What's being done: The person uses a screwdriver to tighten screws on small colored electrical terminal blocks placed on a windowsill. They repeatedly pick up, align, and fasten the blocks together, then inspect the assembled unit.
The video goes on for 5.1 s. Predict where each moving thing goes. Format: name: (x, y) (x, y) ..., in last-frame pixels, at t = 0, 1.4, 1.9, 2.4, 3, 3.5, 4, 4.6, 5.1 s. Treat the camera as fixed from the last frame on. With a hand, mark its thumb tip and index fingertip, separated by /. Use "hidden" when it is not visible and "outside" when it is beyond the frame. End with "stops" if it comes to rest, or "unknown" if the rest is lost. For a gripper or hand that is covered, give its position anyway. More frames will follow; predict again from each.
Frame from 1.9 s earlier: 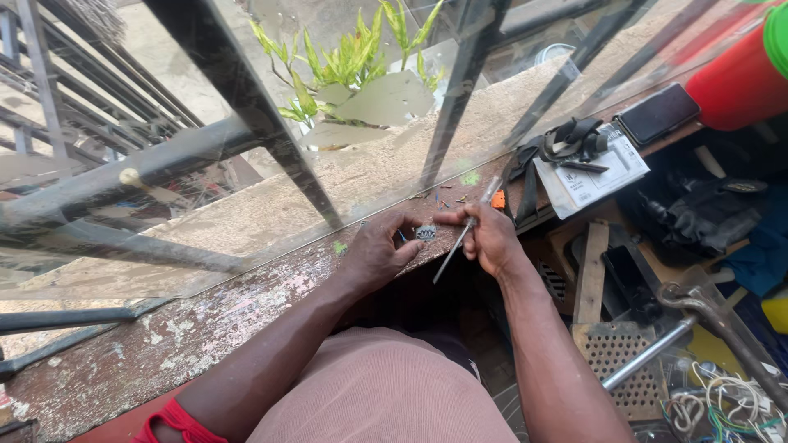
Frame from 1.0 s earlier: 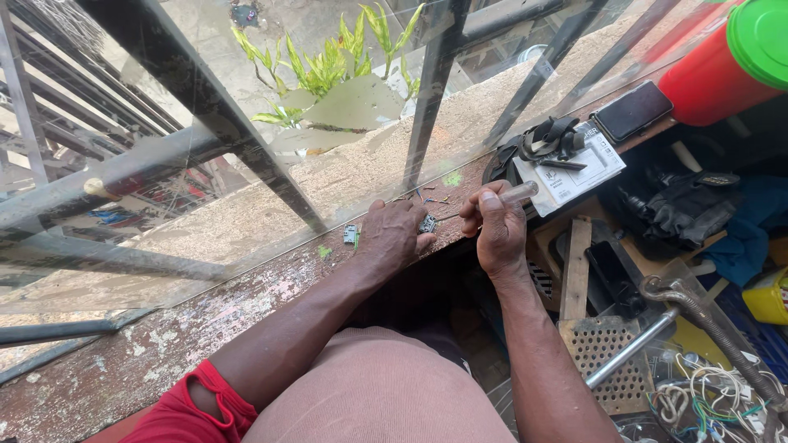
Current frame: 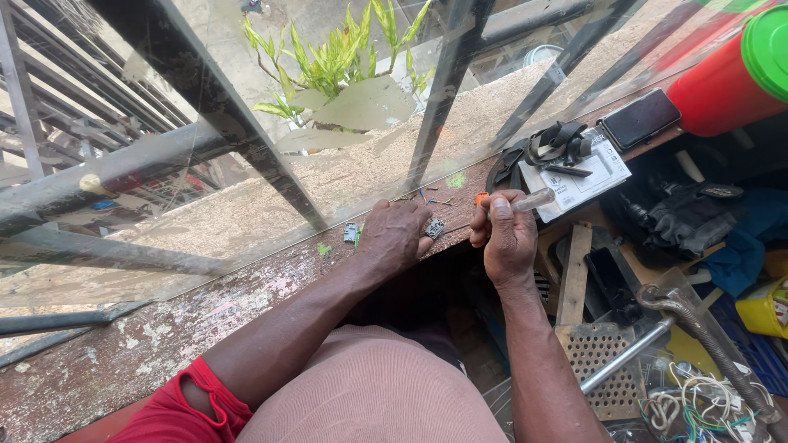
clear-handled screwdriver: (499, 213) (507, 218) (502, 214) (498, 213) (498, 217) (496, 216) (495, 224) (478, 222) (492, 219)
left hand: (431, 244)/(425, 221) (437, 237)/(443, 204) (445, 243)/(433, 223) (449, 243)/(430, 227) (450, 240)/(429, 225) (435, 236)/(434, 222) (443, 237)/(426, 225) (440, 236)/(424, 224) (438, 242)/(427, 226)
right hand: (499, 198)/(488, 204) (512, 202)/(497, 207) (502, 202)/(490, 207) (489, 202)/(483, 203) (491, 206)/(483, 210) (488, 204)/(480, 209) (491, 212)/(483, 212) (466, 213)/(459, 218) (483, 211)/(474, 213)

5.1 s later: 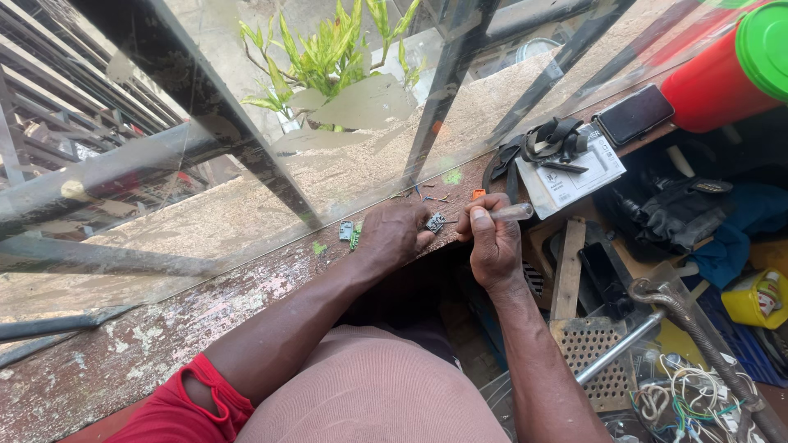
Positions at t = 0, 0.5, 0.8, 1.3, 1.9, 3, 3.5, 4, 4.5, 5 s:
clear-handled screwdriver: (488, 217) (494, 202) (493, 201) (486, 201) (482, 210) (495, 206) (487, 207) (503, 197) (492, 210) (469, 213)
left hand: (433, 240)/(422, 224) (426, 223)/(423, 226) (428, 221)/(424, 221) (407, 212)/(403, 219) (428, 212)/(418, 220) (431, 229)/(417, 220) (433, 232)/(423, 218) (435, 227)/(419, 225) stops
right hand: (478, 208)/(470, 210) (490, 192)/(483, 194) (485, 192)/(479, 197) (473, 193)/(470, 198) (473, 204)/(463, 205) (494, 197)/(481, 198) (479, 200)/(471, 197) (506, 181)/(492, 187) (484, 200)/(475, 201) (454, 205)/(455, 216)

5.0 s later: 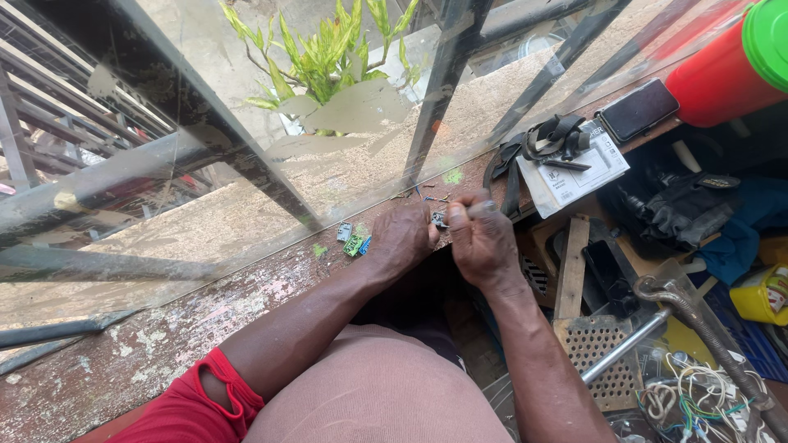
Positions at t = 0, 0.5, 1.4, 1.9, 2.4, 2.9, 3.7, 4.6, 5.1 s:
clear-handled screwdriver: (469, 213) (486, 198) (491, 199) (494, 199) (495, 208) (497, 208) (495, 207) (519, 214) (534, 221)
left hand: (435, 229)/(423, 227) (433, 228)/(423, 222) (430, 224)/(419, 218) (428, 212)/(420, 221) (414, 212)/(408, 216) (414, 212)/(411, 213) (417, 219)/(409, 210) (442, 232)/(445, 217) (437, 219)/(446, 202)
right hand: (453, 205)/(454, 216) (472, 186)/(469, 189) (476, 188)/(476, 188) (481, 185)/(480, 185) (484, 194)/(482, 194) (492, 193)/(489, 194) (483, 194)/(483, 197) (543, 195)/(521, 191) (545, 185)/(529, 194)

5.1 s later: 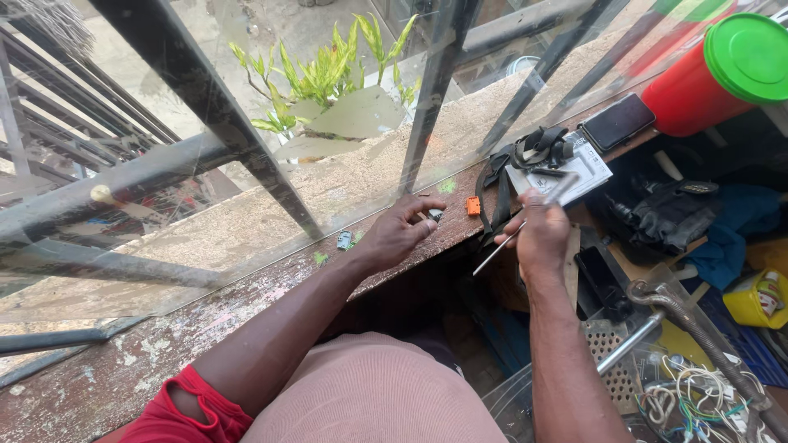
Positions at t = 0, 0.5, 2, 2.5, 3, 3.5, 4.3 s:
clear-handled screwdriver: (524, 224) (479, 229) (478, 246) (506, 239) (514, 221) stops
orange terminal block: (473, 206) (463, 207) (457, 222) (461, 225) (451, 220) stops
left hand: (433, 224)/(441, 209) (429, 232)/(433, 221) (427, 229)/(428, 208) (460, 231)/(459, 220) (438, 204)/(454, 202) (440, 221)/(432, 219) (450, 230)/(442, 221)
right hand: (533, 190)/(519, 199) (461, 212)/(475, 209) (454, 230)/(463, 208) (512, 209)/(495, 213) (514, 209)/(523, 199) (509, 206)/(512, 199) (501, 207)/(505, 206)

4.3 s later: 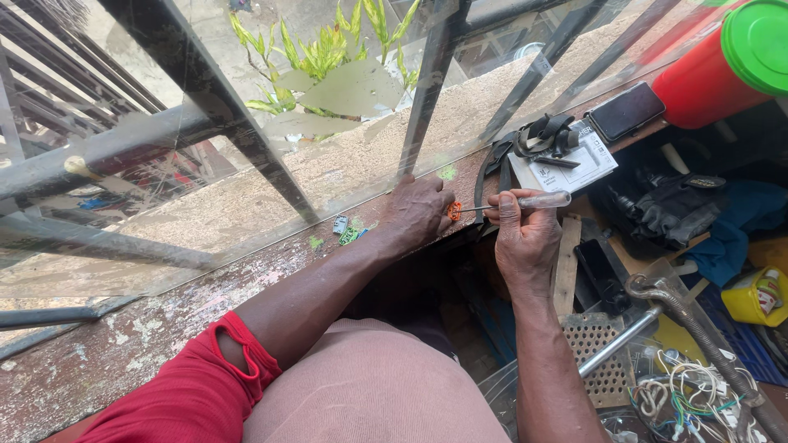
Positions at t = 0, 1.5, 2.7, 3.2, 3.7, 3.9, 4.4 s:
clear-handled screwdriver: (515, 204) (504, 188) (503, 171) (507, 173) (516, 189) (515, 196) (512, 222)
right hand: (505, 194)/(509, 193) (489, 179)/(493, 182) (484, 166)/(491, 167) (491, 168)/(496, 168) (506, 175)/(508, 179) (507, 183)/(508, 187) (499, 212)/(502, 211)

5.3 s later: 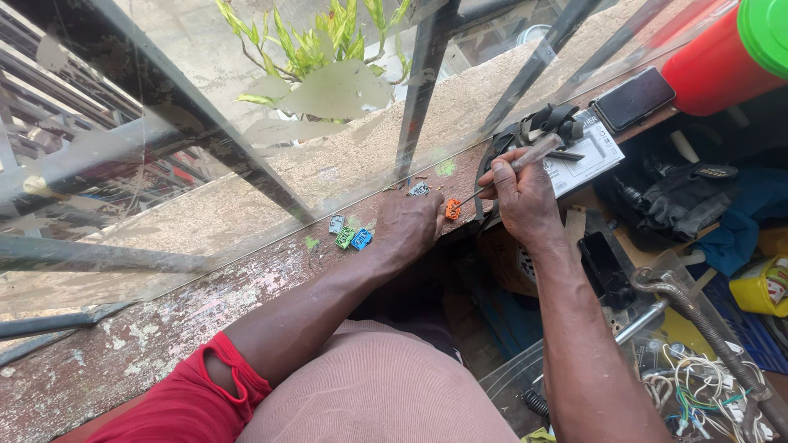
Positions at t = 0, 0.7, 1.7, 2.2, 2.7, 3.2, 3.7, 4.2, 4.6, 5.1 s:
clear-handled screwdriver: (508, 172) (505, 175) (521, 189) (518, 189) (491, 175) (484, 182) (501, 168) (502, 161) (515, 176) (507, 217)
left hand: (446, 216)/(432, 211) (439, 213)/(436, 216) (441, 219)/(439, 218) (442, 216)/(436, 215) (446, 218)/(458, 198) (449, 220)/(464, 195) (448, 222)/(457, 201) (441, 212)/(438, 209) (442, 207)/(443, 213) (439, 213)/(439, 216)
right hand: (496, 162)/(496, 162) (493, 166)/(493, 166) (514, 178)/(511, 180) (510, 176)/(509, 177) (478, 167)/(484, 167) (464, 174)/(476, 169) (488, 155)/(488, 163) (489, 151)/(490, 156) (505, 164)/(501, 168) (489, 204)/(489, 206)

